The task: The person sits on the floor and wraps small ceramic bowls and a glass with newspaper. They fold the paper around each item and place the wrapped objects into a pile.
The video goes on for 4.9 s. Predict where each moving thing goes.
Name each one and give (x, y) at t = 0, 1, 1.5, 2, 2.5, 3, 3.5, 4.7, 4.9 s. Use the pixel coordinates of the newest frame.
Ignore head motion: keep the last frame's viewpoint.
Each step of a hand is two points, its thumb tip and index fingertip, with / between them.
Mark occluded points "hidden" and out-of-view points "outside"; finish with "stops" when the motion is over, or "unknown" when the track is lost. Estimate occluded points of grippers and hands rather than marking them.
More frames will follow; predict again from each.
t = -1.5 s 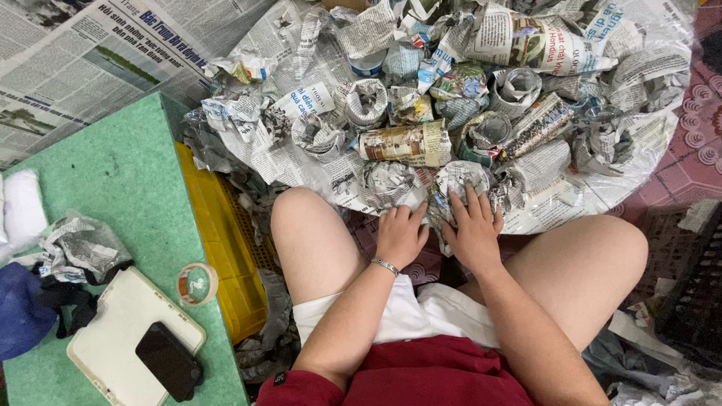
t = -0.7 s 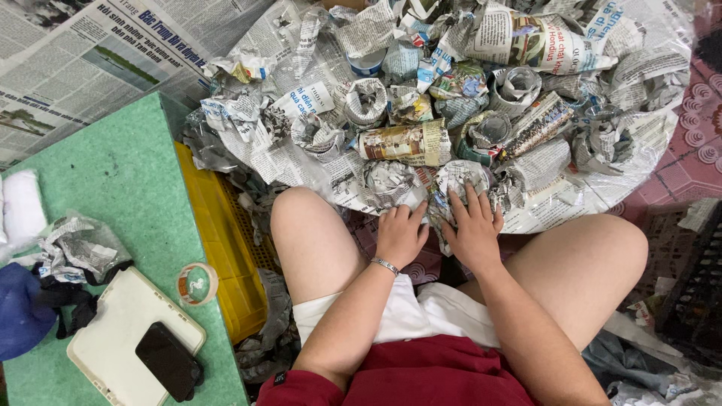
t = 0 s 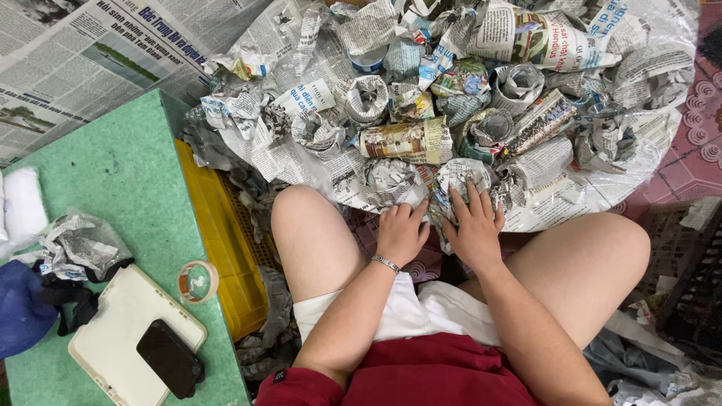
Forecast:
newspaper sheet with colour photos: (458, 184) (453, 202) (435, 220) (416, 219) (394, 224) (428, 231) (437, 228) (425, 225) (424, 239)
left hand: (427, 224)/(426, 201) (429, 195)/(422, 197) (413, 213)/(413, 208) (391, 205)/(397, 202) (400, 215)/(404, 212) (408, 228)/(412, 223) (403, 219)/(413, 206) (435, 244)/(433, 218) (414, 216)/(423, 217)
right hand: (444, 222)/(453, 189) (479, 200)/(498, 183) (460, 203)/(457, 206) (474, 190)/(475, 195) (470, 201)/(503, 184) (450, 220)/(449, 201) (461, 211)/(467, 208) (434, 228)/(432, 213) (446, 217)/(448, 203)

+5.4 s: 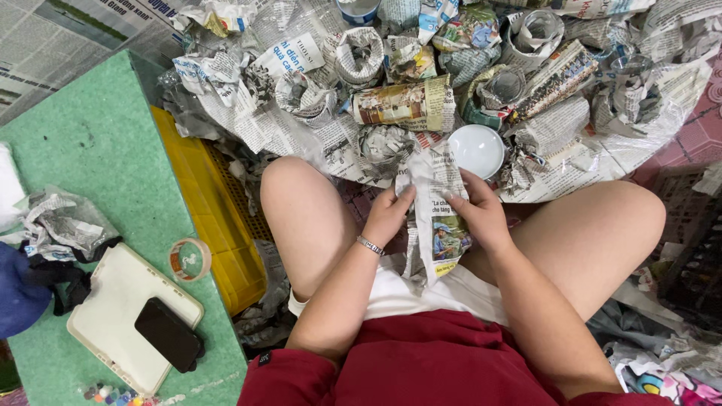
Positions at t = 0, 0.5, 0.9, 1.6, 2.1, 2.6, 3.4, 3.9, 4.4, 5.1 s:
newspaper sheet with colour photos: (435, 212) (443, 227) (436, 212) (441, 219) (429, 220) (435, 210) (441, 206) (425, 210) (431, 200) (429, 213)
left hand: (411, 189)/(415, 194) (434, 208)/(426, 187) (426, 200)/(433, 192) (432, 218)/(428, 191) (412, 201)/(425, 182) (427, 210)/(425, 182) (417, 202)/(422, 188) (398, 186)/(412, 187) (420, 197)/(416, 181) (420, 195)/(417, 186)
right hand: (449, 199)/(454, 172) (459, 192)/(470, 181) (449, 213)/(442, 201) (459, 196)/(457, 183) (463, 213)/(444, 206) (460, 192)/(456, 176) (462, 200)/(457, 189) (465, 223)/(437, 217) (466, 203)/(468, 170) (434, 225)/(435, 215)

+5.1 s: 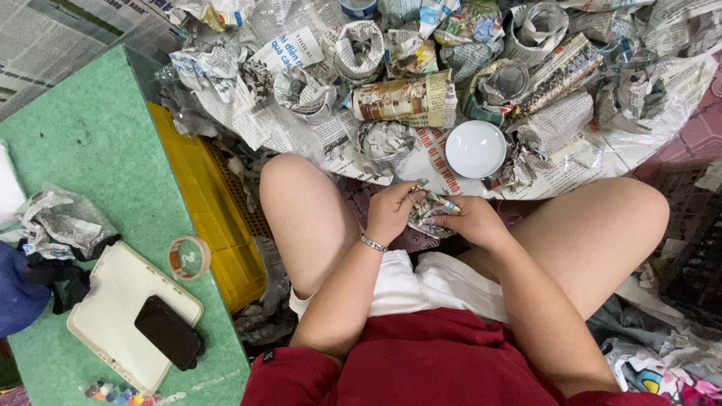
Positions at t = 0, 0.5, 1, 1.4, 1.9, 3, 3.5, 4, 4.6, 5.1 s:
white ceramic bowl: (475, 150) (475, 150) (475, 150) (479, 150) (491, 149) (474, 148) (467, 151) stops
newspaper sheet with colour photos: (431, 211) (432, 200) (449, 188) (451, 184) (453, 182) (435, 162) (421, 166) stops
crumpled grey newspaper sheet: (522, 165) (522, 165) (522, 165) (522, 165) (522, 165) (522, 165) (525, 167) (521, 159) (550, 155) (560, 149)
left hand: (422, 192)/(420, 184) (411, 180)/(408, 172) (452, 199)/(443, 158) (460, 195)/(440, 157) (454, 202)/(448, 156) (444, 201)/(429, 168) (430, 203)/(434, 192) (435, 210)/(442, 202) stops
right hand: (436, 223)/(438, 212) (448, 202)/(448, 196) (451, 197)/(450, 187) (466, 185)/(477, 148) (486, 176)/(484, 147) (456, 182)/(459, 150) (515, 170)/(548, 158) (534, 153)/(543, 147) (582, 160)/(577, 151) (613, 167)/(599, 136)

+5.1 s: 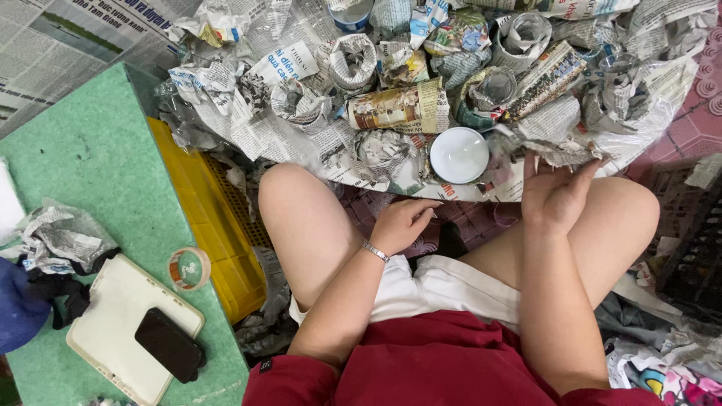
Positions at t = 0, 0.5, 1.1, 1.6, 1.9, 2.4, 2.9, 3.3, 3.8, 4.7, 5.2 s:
crumpled grey newspaper sheet: (549, 150) (476, 196) (467, 196) (455, 190) (453, 192) (459, 202) (460, 199) (470, 196) (489, 185) (460, 200) (440, 218)
left hand: (431, 212)/(438, 204) (429, 215)/(418, 177) (442, 224)/(438, 195) (426, 207)/(432, 196) (436, 221)/(434, 191) (430, 227)/(443, 204) (433, 229)/(438, 202) (439, 220)/(437, 216) (442, 221)/(454, 212) (439, 221)/(438, 197) (416, 206)/(424, 204)
right hand: (600, 166)/(586, 136) (536, 176)/(516, 177) (511, 166)/(497, 171) (464, 195)/(465, 178) (452, 199)/(452, 183) (482, 175)/(487, 170) (488, 173)/(490, 169) (500, 169)/(502, 168) (529, 162)/(527, 157) (485, 179)/(484, 169) (467, 216)/(440, 196)

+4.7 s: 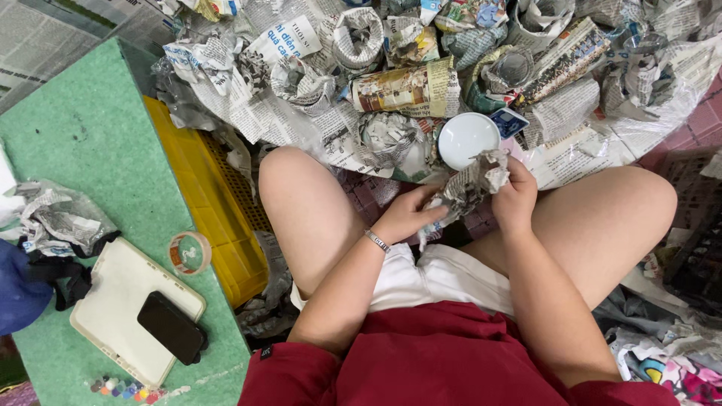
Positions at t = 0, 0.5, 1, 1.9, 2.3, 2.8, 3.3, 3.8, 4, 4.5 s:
crumpled grey newspaper sheet: (466, 189) (444, 208) (434, 210) (434, 197) (443, 195) (436, 197) (434, 195) (434, 206) (434, 198) (434, 194)
left hand: (443, 211)/(443, 187) (420, 195)/(428, 194) (412, 182)/(433, 182) (418, 193)/(422, 181) (429, 201)/(432, 183) (410, 179)/(430, 183) (424, 196)/(424, 178) (426, 194)/(426, 189) (422, 182)/(420, 172) (427, 191)/(422, 188)
right hand: (493, 168)/(492, 158) (473, 207)/(446, 186) (467, 202)/(433, 188) (478, 183)/(448, 173) (454, 190)/(451, 177) (468, 198)/(443, 187) (470, 189)/(467, 158) (443, 214)/(442, 208) (440, 210)/(439, 208) (440, 205)/(440, 201)

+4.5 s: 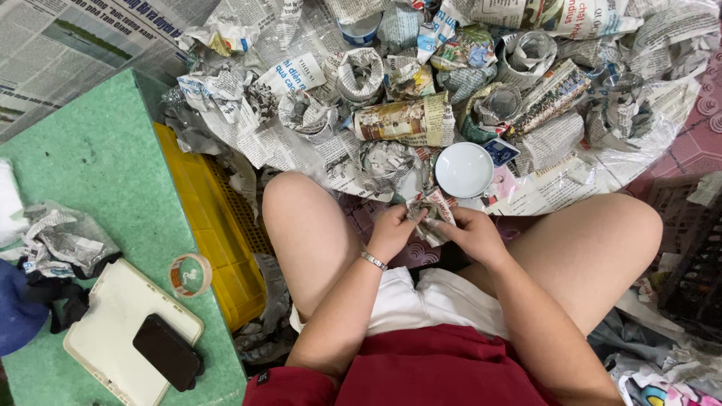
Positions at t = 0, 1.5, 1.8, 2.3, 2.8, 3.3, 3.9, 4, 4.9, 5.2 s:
white ceramic bowl: (464, 170) (464, 170) (464, 170) (464, 170) (467, 169) (475, 165) (486, 168) (485, 169) (463, 170) (463, 171)
crumpled grey newspaper sheet: (431, 215) (437, 216) (438, 211) (432, 216) (424, 203) (442, 167) (437, 175) (441, 175) hidden hidden
left hand: (424, 213)/(419, 210) (432, 227)/(438, 220) (430, 221)/(411, 191) (424, 212)/(422, 203) (420, 209)/(417, 196) (437, 168)/(442, 166) (445, 180)/(439, 176) (450, 180)/(442, 174) (396, 185)/(365, 161) (409, 175)/(369, 144)
right hand: (437, 226)/(437, 223) (438, 228)/(438, 207) (449, 225)/(447, 207) (439, 225)/(442, 215) (462, 206)/(469, 183) (473, 198)/(470, 174) (481, 194)/(482, 172) (483, 202)/(475, 177) (451, 201)/(453, 171) (453, 211)/(461, 179)

